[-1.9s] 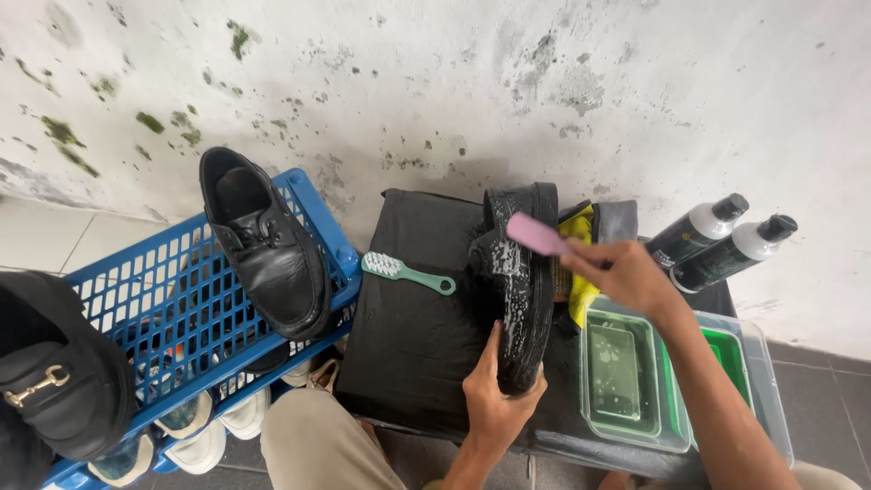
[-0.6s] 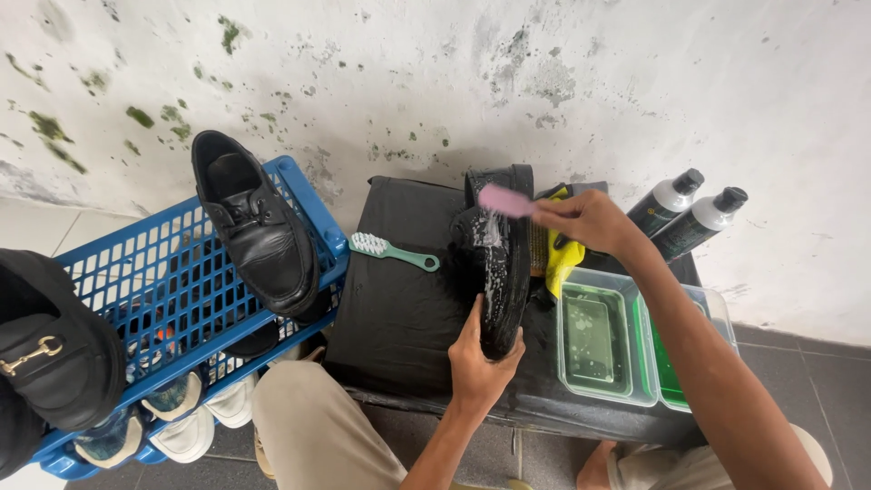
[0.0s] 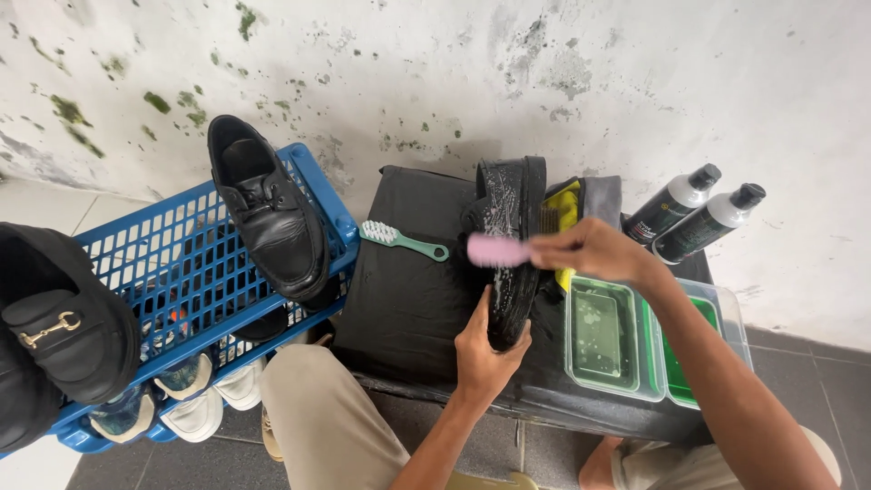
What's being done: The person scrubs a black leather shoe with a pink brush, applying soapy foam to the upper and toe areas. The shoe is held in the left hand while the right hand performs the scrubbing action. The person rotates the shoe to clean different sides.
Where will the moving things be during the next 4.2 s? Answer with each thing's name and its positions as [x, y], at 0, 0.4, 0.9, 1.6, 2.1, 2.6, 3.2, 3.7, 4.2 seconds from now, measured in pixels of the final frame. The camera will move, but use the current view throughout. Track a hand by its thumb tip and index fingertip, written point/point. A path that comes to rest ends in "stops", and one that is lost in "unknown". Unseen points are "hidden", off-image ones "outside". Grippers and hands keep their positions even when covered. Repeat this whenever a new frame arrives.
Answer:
black leather lace-up shoe: [506, 250] [505, 250] [509, 244] [520, 236] [517, 233] [505, 236] [514, 233] stops
pink scrubbing brush: [517, 252] [524, 233] [544, 224] [566, 205] [561, 196] [540, 191] [566, 230] [538, 248] [540, 249]
left hand: [529, 327]/[490, 285] [526, 324]/[490, 285] [528, 301]/[488, 269] [513, 310]/[507, 277] [518, 309]/[504, 267] [487, 275]/[491, 285] [505, 269]/[512, 272] [494, 288]/[493, 278] [505, 292]/[489, 275]
right hand: [535, 263]/[522, 257] [539, 247]/[535, 239] [553, 248]/[549, 229] [508, 225]/[554, 222] [499, 221]/[551, 216] [498, 221]/[547, 210] [594, 243]/[582, 266] [557, 247]/[559, 251] [555, 255]/[562, 261]

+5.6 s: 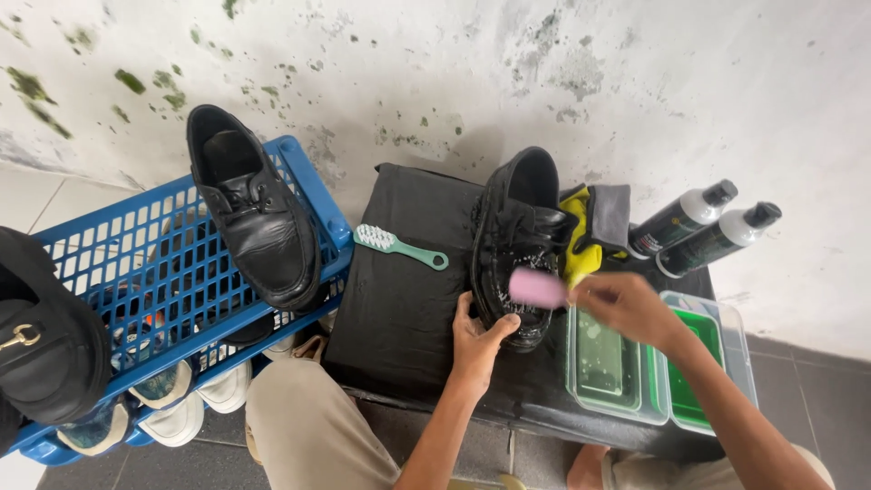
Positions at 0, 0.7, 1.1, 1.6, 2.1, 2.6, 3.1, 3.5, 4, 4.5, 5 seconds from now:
pink scrubbing brush: [555, 293] [561, 279] [547, 314] [567, 303] [570, 282] [561, 286] [546, 312] [580, 299] [567, 316] [566, 326] [545, 347]
left hand: [519, 313]/[493, 291] [514, 311]/[489, 283] [515, 318]/[500, 285] [514, 315]/[501, 284] [517, 315]/[500, 287] [516, 313]/[504, 287] [513, 311]/[500, 283] [514, 310]/[502, 283] [512, 310]/[500, 284] [506, 302]/[499, 287] [496, 296]/[498, 285]
right hand: [574, 298]/[569, 303] [576, 288]/[572, 292] [559, 318]/[562, 337] [585, 309]/[574, 294] [589, 303]/[585, 283] [579, 316]/[579, 287] [565, 340]/[557, 308] [596, 331]/[595, 301] [587, 345]/[581, 315] [587, 354]/[575, 331] [575, 360]/[561, 334]

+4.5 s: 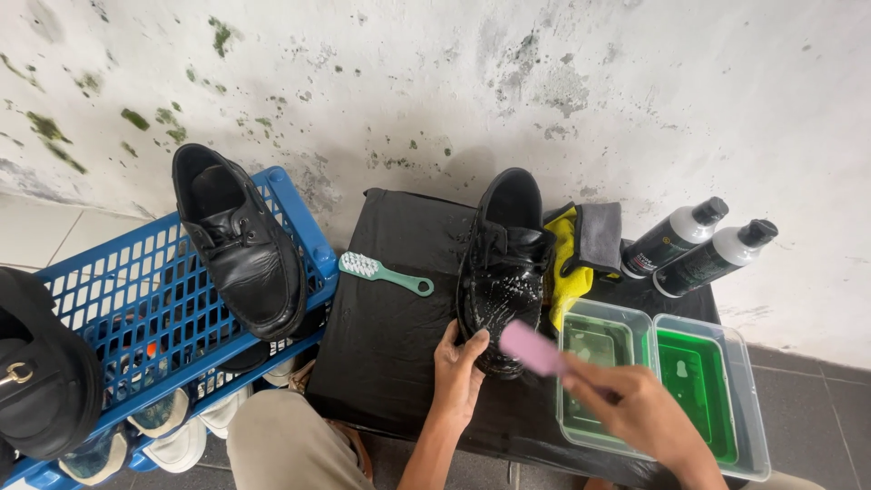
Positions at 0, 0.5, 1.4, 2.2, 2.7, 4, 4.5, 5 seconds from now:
pink scrubbing brush: [548, 358] [526, 381] [543, 371] [533, 330] [477, 273] [473, 330] [476, 323] [480, 325]
left hand: [486, 333]/[482, 316] [476, 327]/[481, 314] [480, 329]/[481, 314] [443, 320]/[477, 305] [492, 340]/[477, 306] [507, 355]/[486, 323] [431, 332]/[473, 316] [432, 332]/[470, 318]
right hand: [569, 388]/[559, 363] [557, 395]/[542, 368] [576, 376]/[567, 360] [569, 340]/[558, 323] [494, 286]/[494, 269] [488, 314]/[508, 332] [499, 310]/[517, 320] [493, 317]/[517, 323]

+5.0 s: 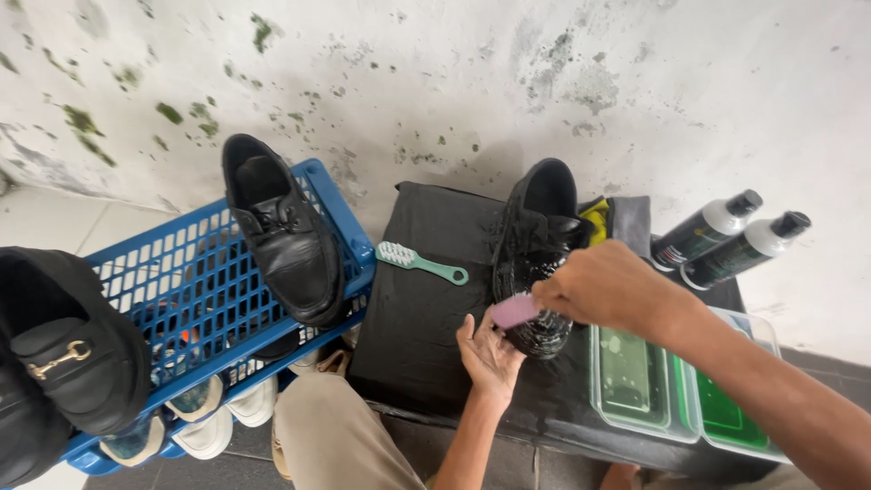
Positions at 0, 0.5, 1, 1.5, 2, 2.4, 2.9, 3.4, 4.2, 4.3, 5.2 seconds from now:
pink scrubbing brush: [525, 306] [584, 333] [577, 334] [549, 289] [507, 246] [503, 267] [507, 249] [503, 301] [546, 246] [575, 243] [584, 239]
left hand: [470, 317]/[506, 304] [475, 316]/[507, 295] [482, 313]/[510, 298] [538, 321]/[513, 294] [523, 308]/[507, 288] [466, 306]/[503, 294] [464, 305]/[505, 293] [466, 312]/[498, 300] [532, 327]/[506, 295] stops
right hand: [539, 298]/[562, 305] [598, 327]/[575, 305] [599, 315]/[594, 320] [570, 291]/[547, 275] [535, 259]/[523, 250] [526, 276]/[541, 289] [534, 262]/[523, 256] [524, 304]/[528, 311] [566, 278]/[557, 262] [585, 270]/[580, 249] [594, 277]/[590, 251]

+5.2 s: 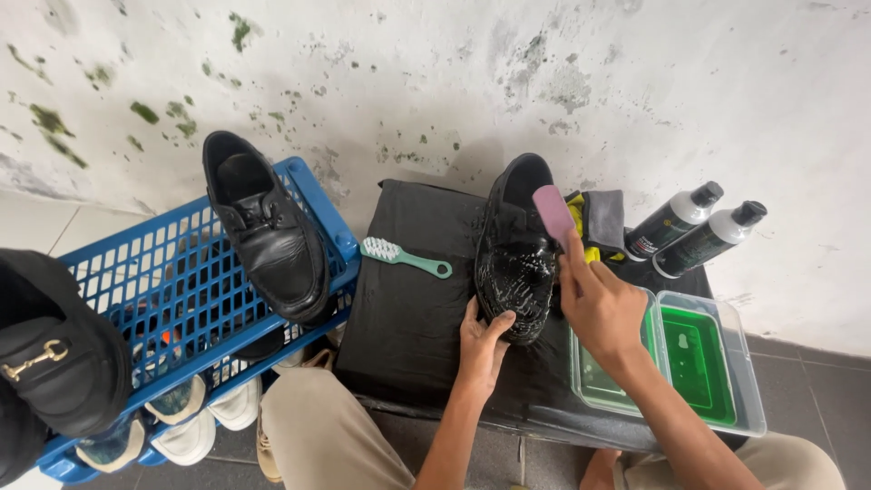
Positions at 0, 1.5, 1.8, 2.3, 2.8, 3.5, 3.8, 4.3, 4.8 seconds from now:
pink scrubbing brush: [559, 225] [527, 212] [521, 206] [503, 203] [515, 170] [537, 169] [532, 153] [499, 194] [509, 215]
left hand: [518, 312]/[489, 283] [528, 307]/[491, 280] [534, 307]/[488, 280] [542, 307]/[494, 276] [524, 308]/[501, 277] stops
right hand: [569, 261]/[565, 236] [544, 238]/[530, 221] [532, 216]/[539, 212] [517, 207]/[537, 214] [518, 167]/[554, 186] [546, 176]/[548, 165] [546, 155]/[571, 176] [521, 192]/[537, 200] [522, 216]/[521, 218]

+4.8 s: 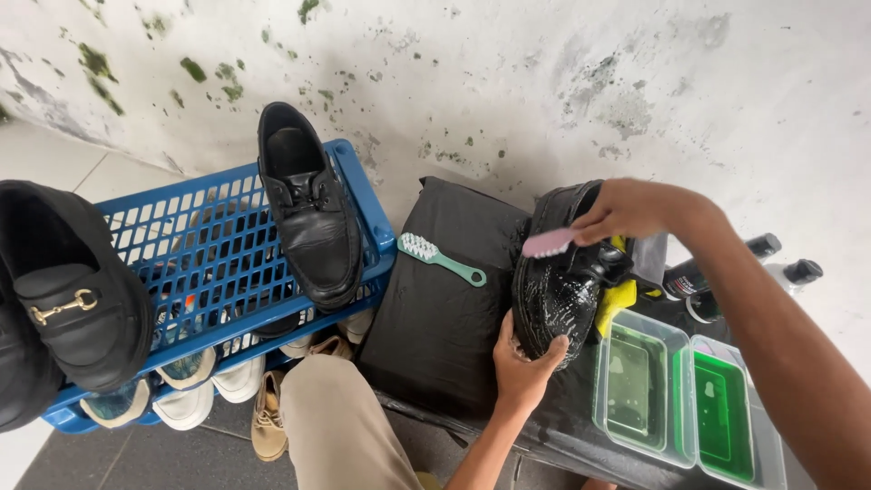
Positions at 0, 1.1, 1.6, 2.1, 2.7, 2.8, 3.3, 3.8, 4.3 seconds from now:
pink scrubbing brush: [562, 240] [548, 292] [571, 323] [614, 312] [624, 327] [608, 348] [691, 392] [671, 389] [667, 388]
left hand: [564, 337]/[541, 301] [556, 334]/[536, 307] [562, 332]/[522, 304] [558, 332]/[538, 307] [561, 334]/[523, 303] [559, 335]/[526, 303] stops
right hand: [578, 243]/[573, 244] [562, 307]/[558, 288] [586, 345]/[583, 326] [626, 339]/[632, 322] [634, 352]/[638, 332] [620, 376]/[619, 347] [717, 408]/[693, 393] [690, 403]/[669, 388] [684, 402]/[664, 388]

